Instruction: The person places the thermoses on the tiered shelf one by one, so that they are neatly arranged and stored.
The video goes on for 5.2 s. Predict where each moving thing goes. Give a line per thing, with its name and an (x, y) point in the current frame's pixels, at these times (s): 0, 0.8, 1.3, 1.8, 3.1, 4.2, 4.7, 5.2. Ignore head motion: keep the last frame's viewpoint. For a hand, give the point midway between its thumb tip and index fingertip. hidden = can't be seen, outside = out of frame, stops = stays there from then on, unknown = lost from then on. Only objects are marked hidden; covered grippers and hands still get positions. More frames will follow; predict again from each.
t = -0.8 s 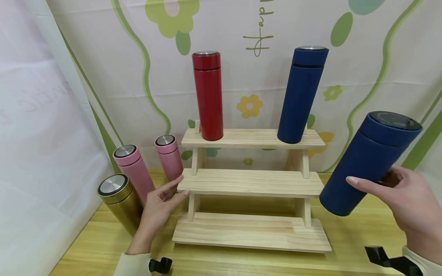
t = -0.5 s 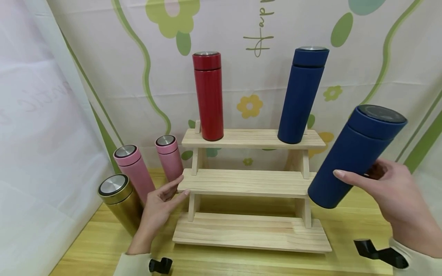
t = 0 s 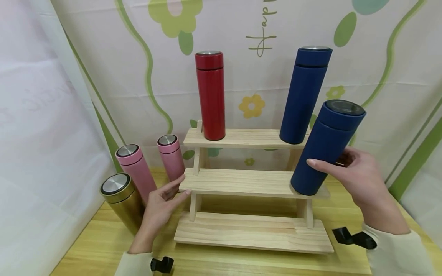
navy blue thermos with black top: (327, 147) (311, 146) stops
left hand: (187, 185) (187, 185) (186, 185) (186, 185) (186, 185) (180, 179) (138, 174) (108, 182)
right hand: (320, 155) (306, 151) (305, 149) (306, 150) (332, 189) (326, 193) stops

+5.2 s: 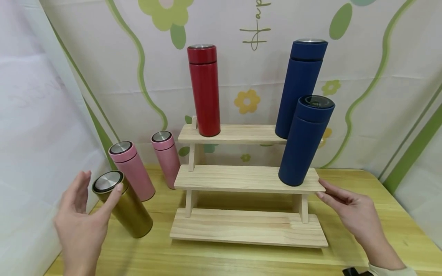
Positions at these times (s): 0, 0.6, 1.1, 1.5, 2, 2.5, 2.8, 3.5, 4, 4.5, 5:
gold thermos: (124, 205) (124, 204) (123, 204) (123, 204) (123, 204) (123, 205) (123, 204) (124, 205) (127, 200) (131, 189) (144, 171)
left hand: (100, 180) (127, 192) (131, 199) (131, 207) (131, 208) (132, 208) (131, 208) (131, 208) (134, 206) (142, 196) (155, 177)

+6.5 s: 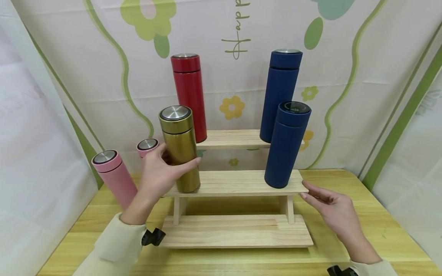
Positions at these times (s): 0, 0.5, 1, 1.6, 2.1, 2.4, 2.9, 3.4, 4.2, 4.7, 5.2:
left hand: (190, 154) (190, 152) (192, 151) (191, 150) (190, 148) (190, 148) (186, 151) (165, 157) (108, 164) (98, 173) (106, 178)

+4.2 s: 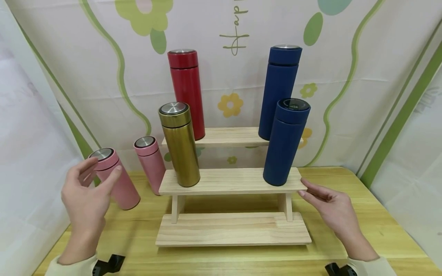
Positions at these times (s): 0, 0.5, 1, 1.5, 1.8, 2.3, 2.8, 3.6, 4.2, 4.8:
pink thermos: (115, 179) (115, 179) (115, 179) (115, 178) (115, 178) (115, 178) (115, 178) (112, 188) (114, 193) (127, 195)
left hand: (104, 162) (94, 172) (102, 177) (109, 178) (110, 178) (114, 177) (114, 177) (113, 188) (115, 194) (128, 199)

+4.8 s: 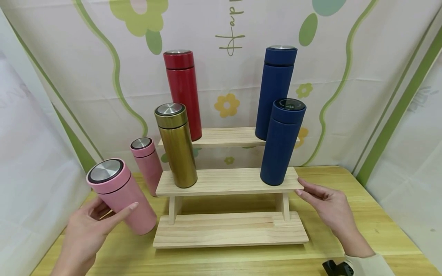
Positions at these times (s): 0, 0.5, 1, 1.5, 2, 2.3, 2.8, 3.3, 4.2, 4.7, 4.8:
pink thermos: (123, 196) (137, 199) (158, 197) (177, 195) (198, 195) (212, 197) (224, 199) (247, 195) (271, 197) (278, 197) (278, 197)
left hand: (124, 200) (139, 204) (161, 200) (181, 200) (202, 198) (217, 199) (229, 201) (253, 199) (277, 200) (284, 201) (284, 201)

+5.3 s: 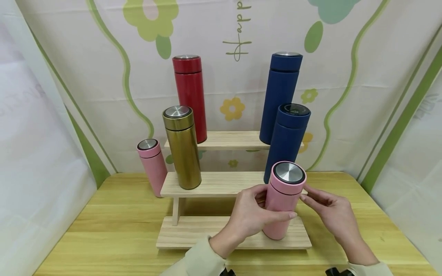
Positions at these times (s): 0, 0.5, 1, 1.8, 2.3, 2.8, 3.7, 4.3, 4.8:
left hand: (290, 204) (293, 204) (292, 204) (292, 204) (274, 203) (252, 204) (214, 209) (180, 201) (149, 182)

